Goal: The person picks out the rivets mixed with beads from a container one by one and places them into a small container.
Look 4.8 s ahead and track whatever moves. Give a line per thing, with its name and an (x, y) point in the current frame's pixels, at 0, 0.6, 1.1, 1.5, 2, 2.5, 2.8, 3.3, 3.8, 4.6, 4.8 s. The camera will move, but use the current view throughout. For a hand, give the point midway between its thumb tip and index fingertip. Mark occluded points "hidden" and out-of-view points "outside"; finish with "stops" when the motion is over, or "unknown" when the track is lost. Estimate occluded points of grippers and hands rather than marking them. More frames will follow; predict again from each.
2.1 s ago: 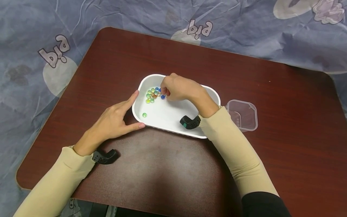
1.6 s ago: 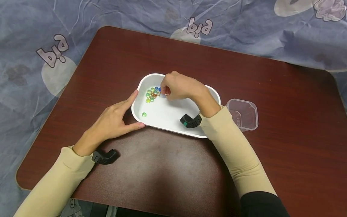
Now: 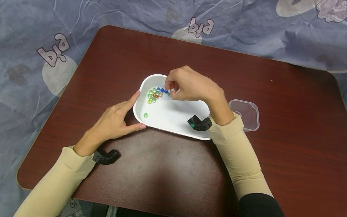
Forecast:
small gold metal rivet: (171, 91) (180, 90) (197, 85) (210, 85) (223, 84) (237, 86) (247, 85) (263, 87) (234, 114) stops
right hand: (175, 92) (186, 92) (203, 86) (216, 86) (229, 87) (244, 88) (254, 87) (269, 89) (278, 95) (268, 92) (267, 92)

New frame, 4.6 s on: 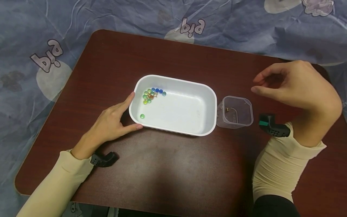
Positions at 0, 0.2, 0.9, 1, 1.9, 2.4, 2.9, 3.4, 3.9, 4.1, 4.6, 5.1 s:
right hand: (259, 87) (258, 86) (244, 81) (242, 81) (221, 75) (207, 72) (189, 72) (173, 71) (158, 76) (156, 83) (159, 90) (161, 94)

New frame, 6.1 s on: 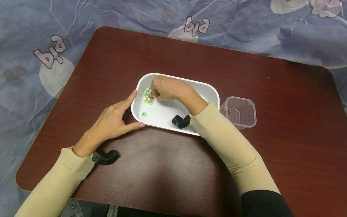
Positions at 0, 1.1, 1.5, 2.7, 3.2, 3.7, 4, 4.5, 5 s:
small gold metal rivet: hidden hidden (158, 93) (161, 84) (169, 79) (181, 80) (190, 77) (204, 74) (216, 73)
right hand: (164, 96) (166, 96) (166, 95) (165, 84) (174, 79) (188, 81) (197, 78) (210, 76) (222, 75)

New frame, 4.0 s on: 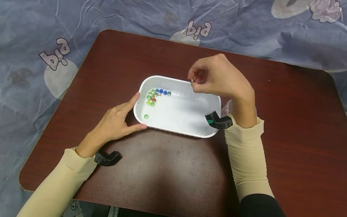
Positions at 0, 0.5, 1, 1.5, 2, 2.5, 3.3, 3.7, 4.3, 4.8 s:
small gold metal rivet: (192, 80) (206, 77) (218, 77) (232, 77) (245, 81) (256, 81) (272, 83) (271, 82) (239, 118) (239, 118)
right hand: (199, 81) (212, 79) (223, 78) (238, 79) (250, 84) (261, 86) (277, 87) (279, 87) (277, 87) (270, 82)

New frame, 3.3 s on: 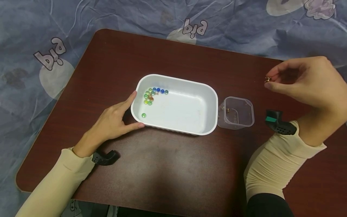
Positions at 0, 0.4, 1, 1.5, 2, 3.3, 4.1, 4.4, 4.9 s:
small gold metal rivet: (268, 79) (267, 78) (237, 115) stops
right hand: (273, 83) (275, 83) (273, 83) (266, 78) (243, 75) (209, 73) (184, 72) (173, 70) (160, 78)

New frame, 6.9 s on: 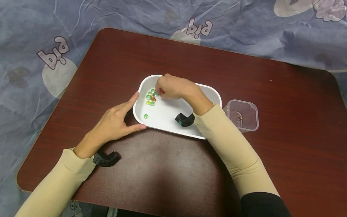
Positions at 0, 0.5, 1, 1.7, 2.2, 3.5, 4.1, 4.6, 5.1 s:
small gold metal rivet: hidden hidden hidden (163, 99) (163, 98) (164, 88) (166, 82) (171, 80) (181, 79)
right hand: (169, 95) (165, 98) (167, 98) (169, 99) (170, 98) (170, 90) (171, 84) (178, 81) (187, 81)

